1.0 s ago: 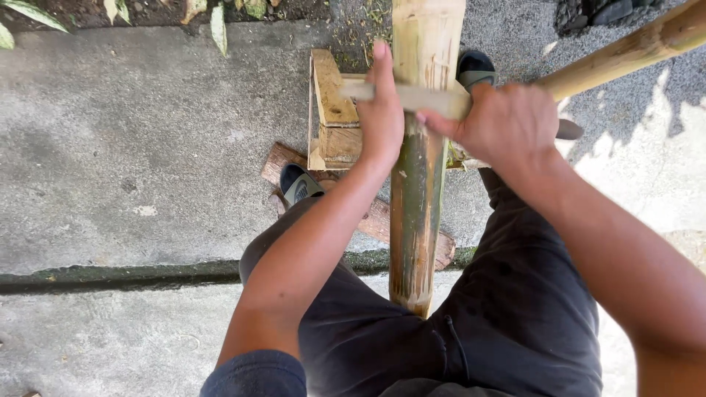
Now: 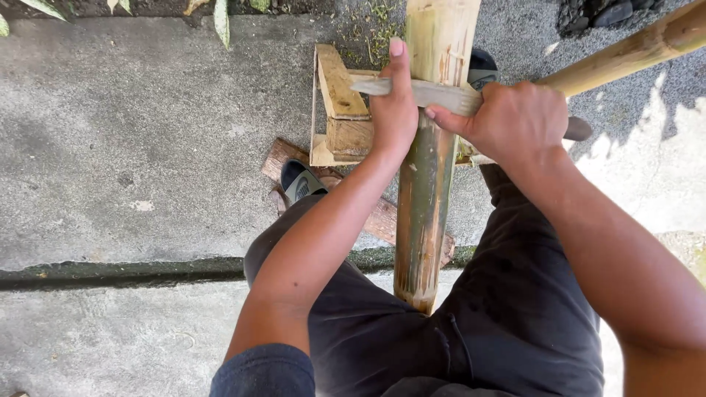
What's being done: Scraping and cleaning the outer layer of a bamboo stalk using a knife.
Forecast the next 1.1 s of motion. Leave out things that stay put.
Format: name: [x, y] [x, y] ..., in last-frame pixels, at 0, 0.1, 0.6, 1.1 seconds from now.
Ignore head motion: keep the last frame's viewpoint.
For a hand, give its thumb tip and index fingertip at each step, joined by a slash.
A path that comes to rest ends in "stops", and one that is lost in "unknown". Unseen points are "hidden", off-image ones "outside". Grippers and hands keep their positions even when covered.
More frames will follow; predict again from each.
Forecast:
long knife with dark handle: [466, 103] [467, 100] [464, 63] [468, 58]
left hand: [397, 58]/[416, 80] [397, 46]/[417, 63] [395, 2]/[421, 43] [395, 12]/[422, 48]
right hand: [433, 122]/[493, 122] [435, 119]/[495, 111] [438, 79]/[496, 82] [434, 79]/[499, 82]

